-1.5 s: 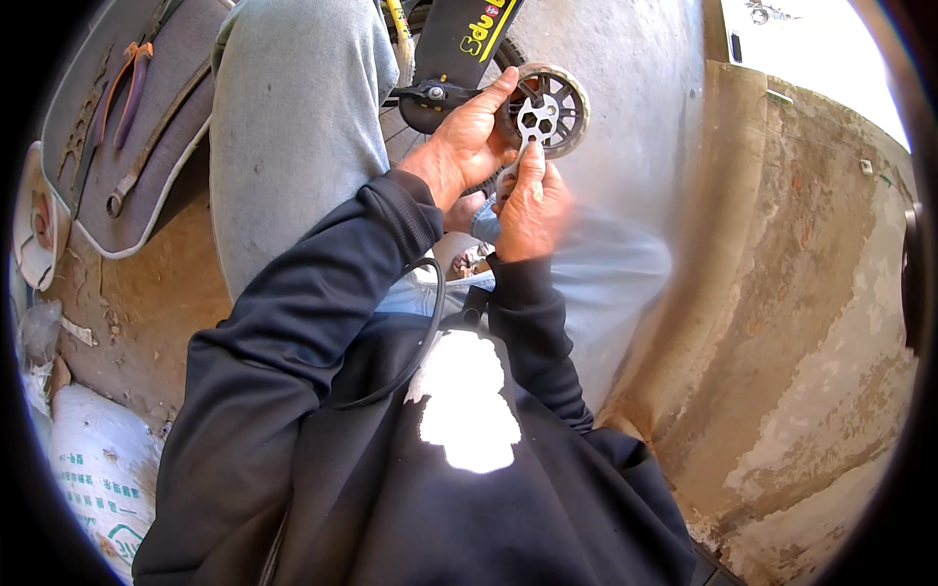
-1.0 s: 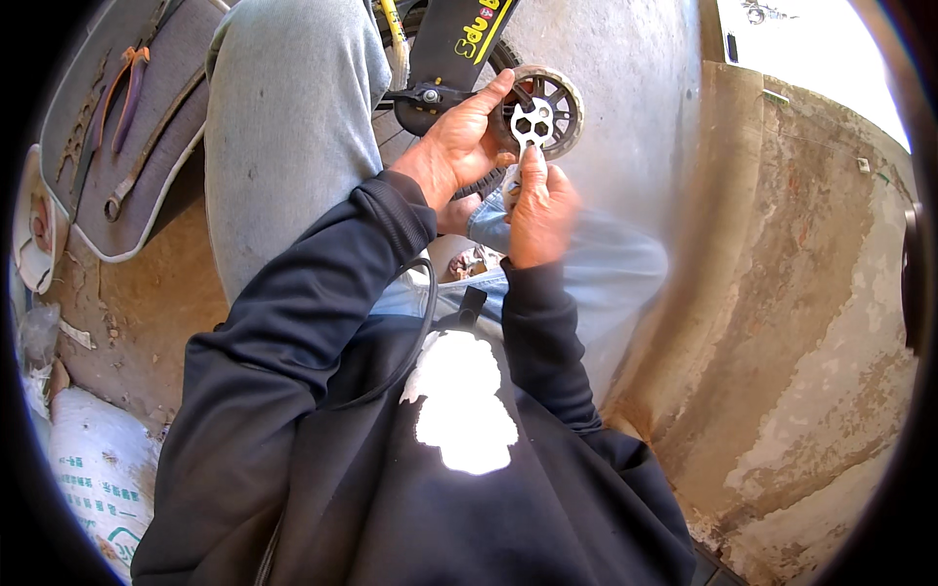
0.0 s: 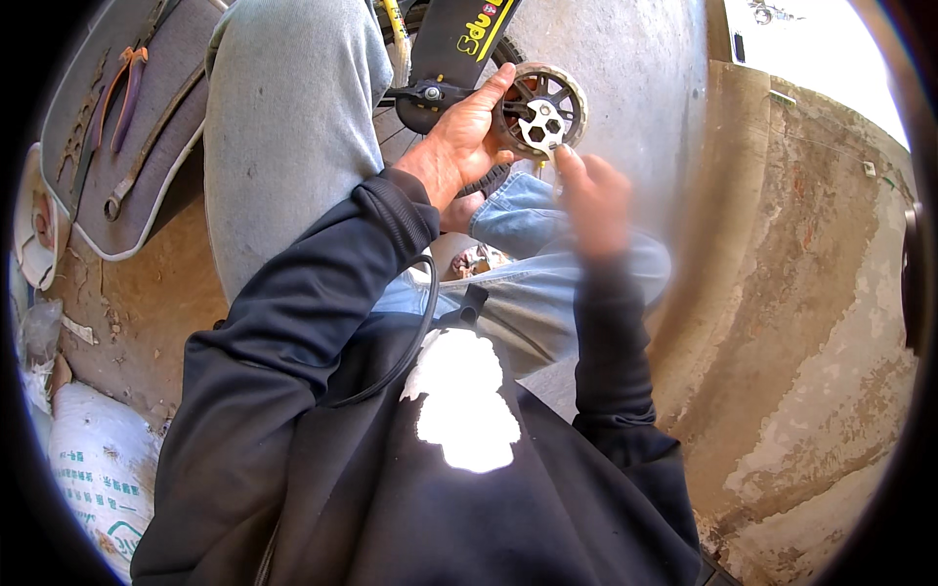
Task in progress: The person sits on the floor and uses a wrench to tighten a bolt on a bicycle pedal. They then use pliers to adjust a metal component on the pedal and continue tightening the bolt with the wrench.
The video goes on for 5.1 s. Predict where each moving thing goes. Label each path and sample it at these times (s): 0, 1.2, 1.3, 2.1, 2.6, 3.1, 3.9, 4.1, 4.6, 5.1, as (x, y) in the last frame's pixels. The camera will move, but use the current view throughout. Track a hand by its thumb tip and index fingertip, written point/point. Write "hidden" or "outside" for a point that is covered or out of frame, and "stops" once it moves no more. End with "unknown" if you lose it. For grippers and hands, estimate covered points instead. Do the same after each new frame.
flat silver multi-hole wrench: (555, 146) (580, 124) (584, 124) (567, 152) (550, 151) (534, 145) (530, 142) (522, 139) stops
right hand: (560, 150)/(561, 176) (590, 109)/(599, 118) (593, 108)/(602, 119) (574, 174)/(571, 180) (560, 165)/(550, 179) (542, 156)/(522, 178) (537, 152)/(515, 176) (532, 150)/(505, 173) stops

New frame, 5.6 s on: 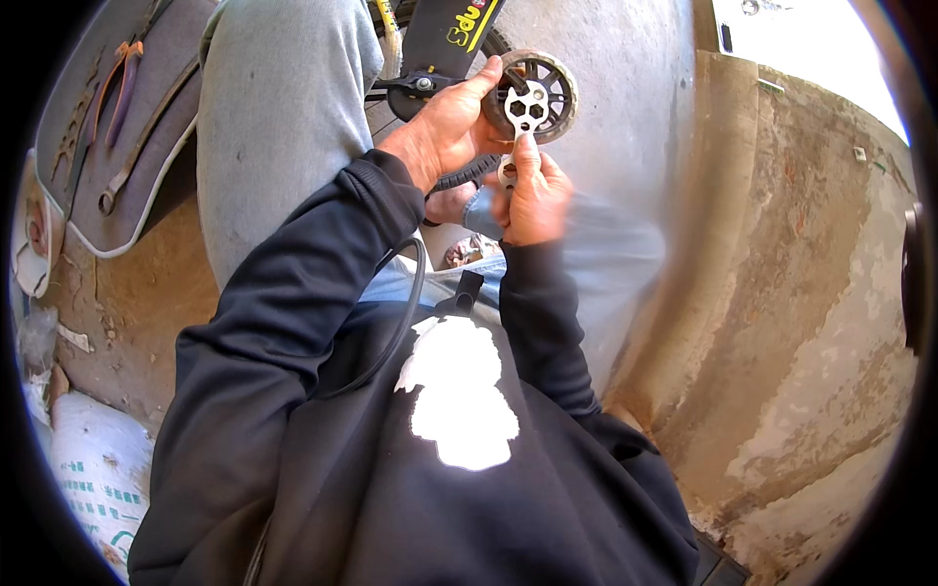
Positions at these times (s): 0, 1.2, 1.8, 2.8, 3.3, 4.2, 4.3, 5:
flat silver multi-hole wrench: (523, 130) (551, 131) (569, 120) (567, 121) (529, 134) (525, 133) (527, 134) (571, 115)
right hand: (529, 135)/(507, 160) (560, 134)/(558, 155) (576, 119)/(586, 133) (596, 127)/(592, 140) (545, 149)/(533, 168) (538, 149)/(523, 171) (541, 149)/(528, 169) (592, 107)/(594, 118)

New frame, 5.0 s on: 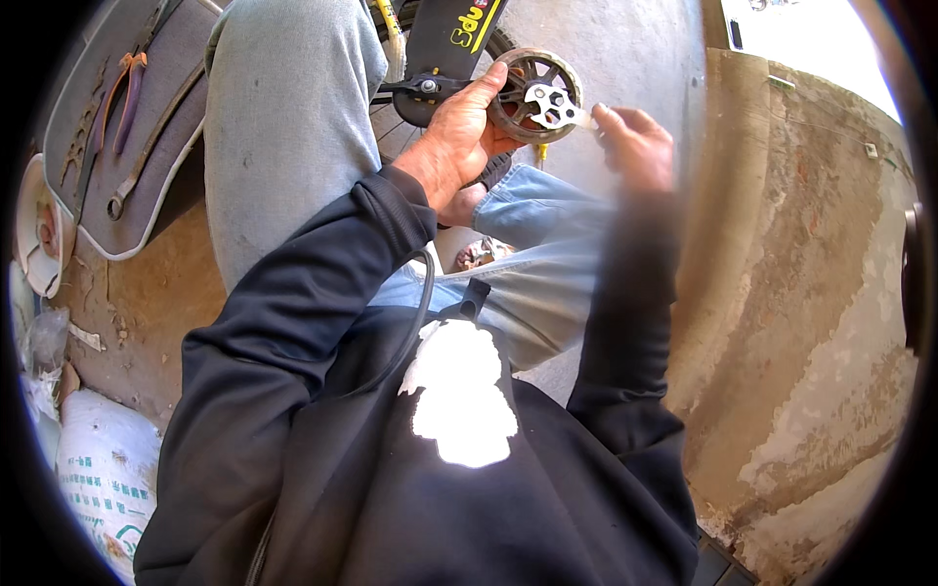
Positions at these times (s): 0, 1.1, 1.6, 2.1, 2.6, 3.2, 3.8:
flat silver multi-hole wrench: (576, 114) (513, 132) (512, 135) (594, 129) (609, 136) (624, 142) (623, 136)
left hand: (498, 67)/(521, 77) (490, 68)/(521, 73) (485, 66)/(517, 72) (479, 70)/(515, 74) (476, 93)/(515, 91) (508, 105)/(531, 98) (494, 95)/(526, 94)
right hand: (597, 106)/(601, 117) (520, 146)/(498, 159) (518, 156)/(502, 170) (601, 148)/(588, 149) (619, 153)/(603, 155) (630, 162)/(615, 165) (630, 150)/(612, 153)

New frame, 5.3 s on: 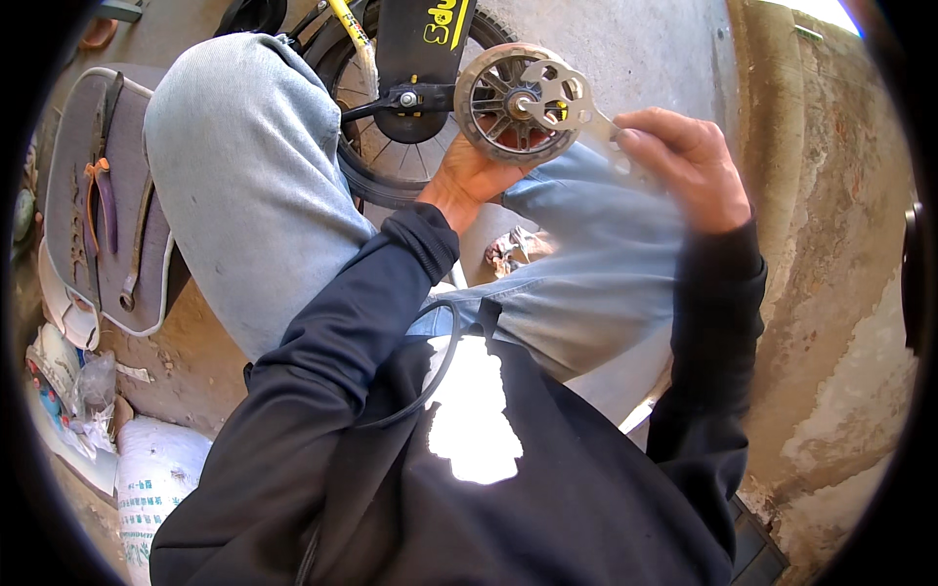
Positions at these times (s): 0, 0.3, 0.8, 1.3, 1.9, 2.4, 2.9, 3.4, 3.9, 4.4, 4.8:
flat silver multi-hole wrench: (594, 122) (570, 126) (561, 119) (567, 119) (581, 123) (581, 125) (576, 136) (575, 136) (563, 146) (545, 156) (535, 160)
right hand: (624, 138)/(615, 132) (598, 131)/(591, 123) (586, 111)/(588, 110) (595, 118)/(595, 118) (608, 120)/(610, 119) (608, 121)/(608, 120) (603, 139)/(601, 141) (601, 139)/(601, 140) (589, 157)/(585, 163) (566, 172)/(562, 182) (551, 177)/(548, 192)

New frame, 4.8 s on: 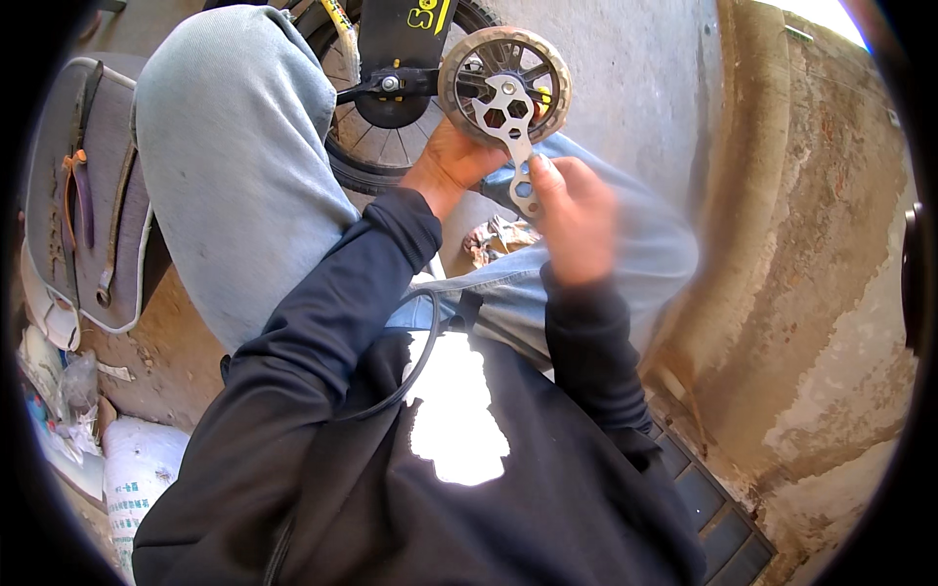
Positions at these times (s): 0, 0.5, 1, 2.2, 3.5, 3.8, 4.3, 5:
flat silver multi-hole wrench: (517, 145) (516, 144) (504, 142) (464, 124) (523, 136) (549, 130) (556, 129) (648, 157)
small black-spoked training wheel: (504, 88) (504, 87) (504, 86) (490, 78) (531, 82) (537, 84) (533, 88) (511, 88)
left hand: (472, 78)/(514, 72) (474, 87)/(505, 79) (467, 86)/(506, 82) (474, 144)/(489, 124) (513, 110)/(530, 96) (507, 86)/(535, 81) (502, 83)/(533, 76) (178, 99)/(202, 90)
right hand: (534, 162)/(530, 178) (530, 163)/(528, 178) (519, 162)/(508, 175) (463, 147)/(444, 169) (536, 147)/(523, 158) (560, 147)/(550, 161) (570, 144)/(561, 149) (652, 186)/(629, 193)

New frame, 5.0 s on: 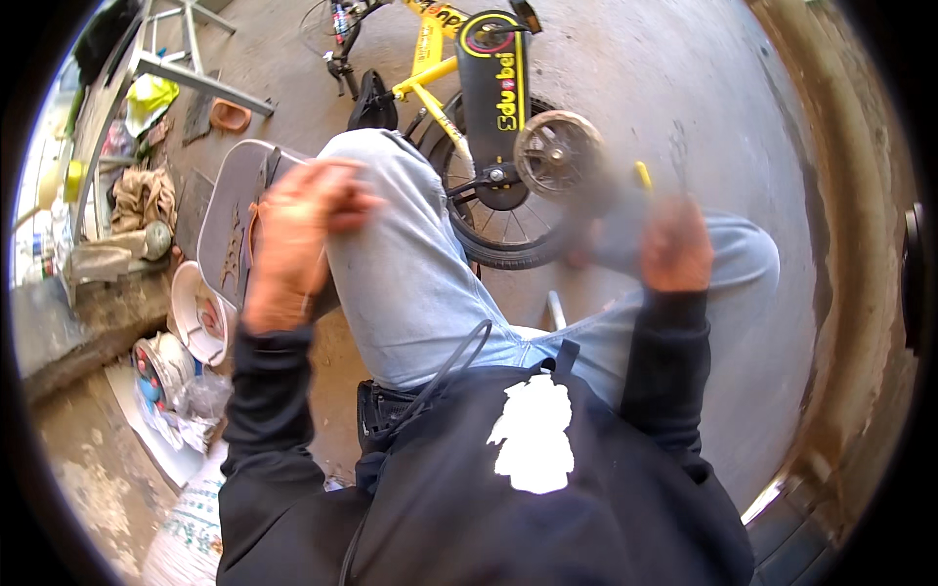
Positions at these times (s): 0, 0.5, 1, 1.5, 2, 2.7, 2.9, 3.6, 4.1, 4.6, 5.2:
flat silver multi-hole wrench: (682, 176) (664, 181) (645, 169) (614, 181) (616, 247) (758, 169) (755, 176) (632, 181) (641, 171) (640, 191) (629, 209)
orange and purple pliers: (259, 205) (253, 218) (218, 208) (394, 238) (515, 251) (634, 245) (604, 224) (589, 185) (591, 177) (591, 240) (561, 229)
left hand: (346, 176)/(360, 174) (248, 230)/(232, 221) (212, 218)/(205, 221) (405, 259)/(426, 263) (531, 281)/(538, 284) (648, 259)/(646, 266) (631, 239)/(628, 240) (625, 182)/(620, 177) (627, 193)/(613, 172) (619, 225)/(621, 203) (594, 198)/(581, 178)
right hand: (695, 200)/(677, 213) (673, 195)/(658, 210) (663, 189)/(651, 197) (601, 213)/(601, 208) (605, 263)/(590, 253) (755, 167)/(745, 175) (744, 150)/(742, 158) (641, 199)/(624, 203) (636, 191)/(626, 190) (643, 203)/(635, 199) (627, 209)/(618, 192)

